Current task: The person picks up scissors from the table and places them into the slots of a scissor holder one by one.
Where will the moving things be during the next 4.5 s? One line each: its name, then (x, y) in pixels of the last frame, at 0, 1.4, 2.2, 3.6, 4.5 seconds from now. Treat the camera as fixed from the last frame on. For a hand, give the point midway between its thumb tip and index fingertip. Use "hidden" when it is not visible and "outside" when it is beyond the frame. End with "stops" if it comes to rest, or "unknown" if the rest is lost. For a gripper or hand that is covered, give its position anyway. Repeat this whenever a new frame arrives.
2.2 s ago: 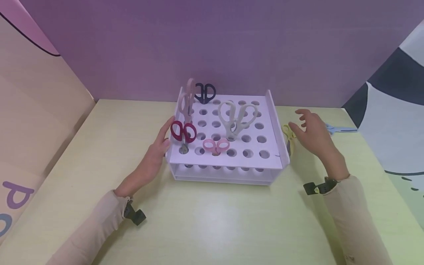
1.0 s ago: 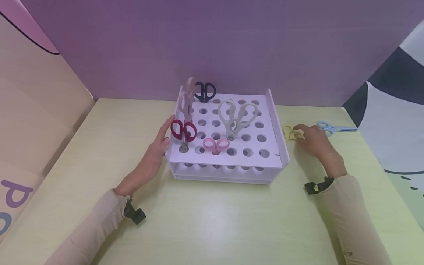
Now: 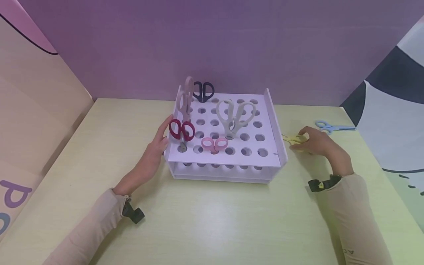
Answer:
small yellow scissors: (295, 139) (300, 116) (304, 106) (270, 90) (245, 93)
right hand: (300, 141) (309, 115) (315, 104) (282, 94) (256, 92)

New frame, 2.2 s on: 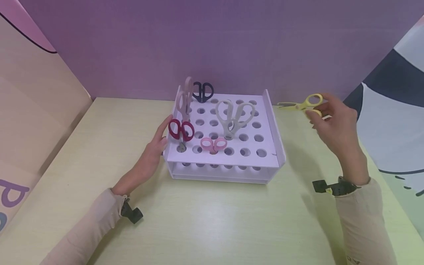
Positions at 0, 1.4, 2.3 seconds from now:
small yellow scissors: (303, 107) (269, 91) (244, 94)
right hand: (313, 106) (281, 95) (255, 92)

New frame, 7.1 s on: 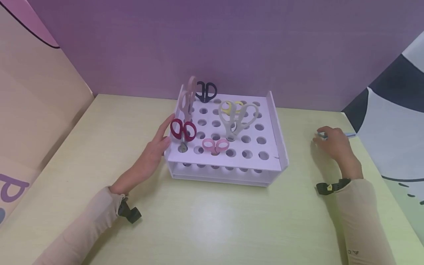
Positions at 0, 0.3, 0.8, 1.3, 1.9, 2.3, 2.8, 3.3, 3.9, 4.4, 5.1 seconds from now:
light blue scissors: (333, 135) (330, 137) (322, 140) (320, 130) (326, 115) (320, 112) (317, 109) (307, 104) (283, 112) (268, 118) (261, 120)
right hand: (321, 134) (319, 137) (316, 141) (322, 132) (346, 110) (344, 104) (344, 99) (337, 96) (310, 104) (286, 104) (271, 110)

